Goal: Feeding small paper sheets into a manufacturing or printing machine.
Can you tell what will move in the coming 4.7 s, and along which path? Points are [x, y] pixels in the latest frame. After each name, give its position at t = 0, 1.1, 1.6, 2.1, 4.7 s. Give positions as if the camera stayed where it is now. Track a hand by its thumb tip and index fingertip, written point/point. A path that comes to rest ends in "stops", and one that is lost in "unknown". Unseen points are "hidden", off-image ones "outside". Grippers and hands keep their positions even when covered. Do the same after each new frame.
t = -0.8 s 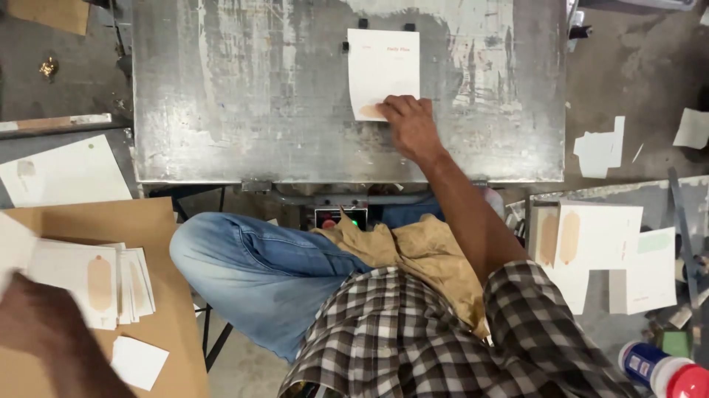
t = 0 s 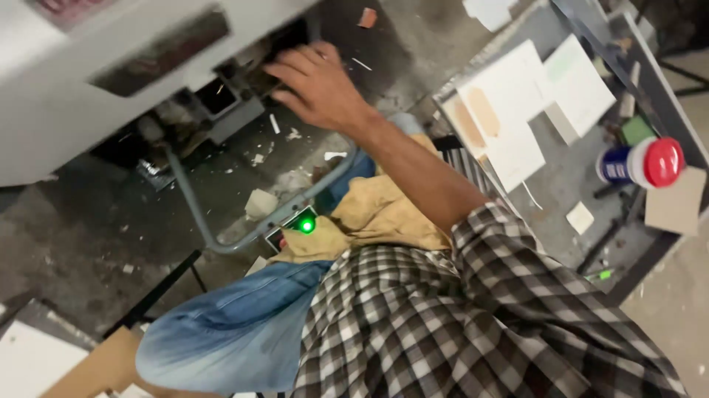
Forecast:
white printed sheet with tan patch: hidden hidden [154, 33] [210, 98] hidden
white printed sheet with tan patch: [505, 93] [498, 97] [508, 105] [443, 48] hidden
white printed sheet with tan patch: hidden hidden hidden [507, 114] [494, 100]
left hand: [126, 387]/[110, 381] [75, 366]/[59, 357] [206, 92]/[191, 70] [235, 142]/[235, 134] unknown
right hand: [281, 97]/[275, 66] [473, 135]/[484, 111] [489, 126]/[485, 120] [464, 92]/[454, 83] [472, 138]/[484, 115]

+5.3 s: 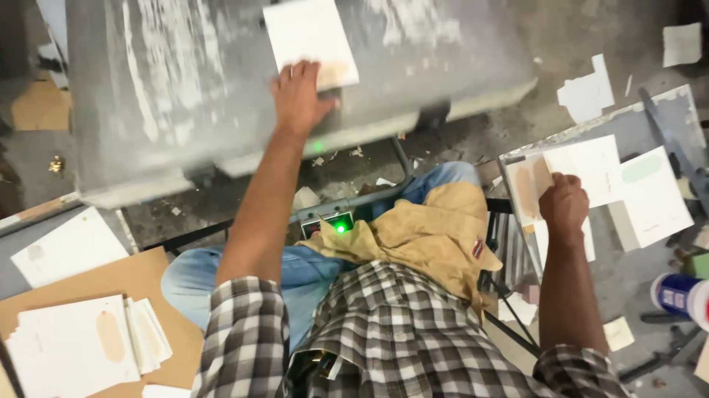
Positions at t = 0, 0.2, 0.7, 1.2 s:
white printed sheet with tan patch: [310, 42] [315, 86] [189, 146] [77, 346]
white printed sheet with tan patch: [583, 171] [579, 177] [365, 114] [319, 86]
left hand: [333, 98]/[319, 68] [327, 136]/[322, 113] [188, 167]/[191, 160] [115, 345]/[112, 339]
right hand: [555, 186]/[552, 178] [558, 187]/[558, 177] [395, 151]/[375, 135] [351, 125]/[331, 116]

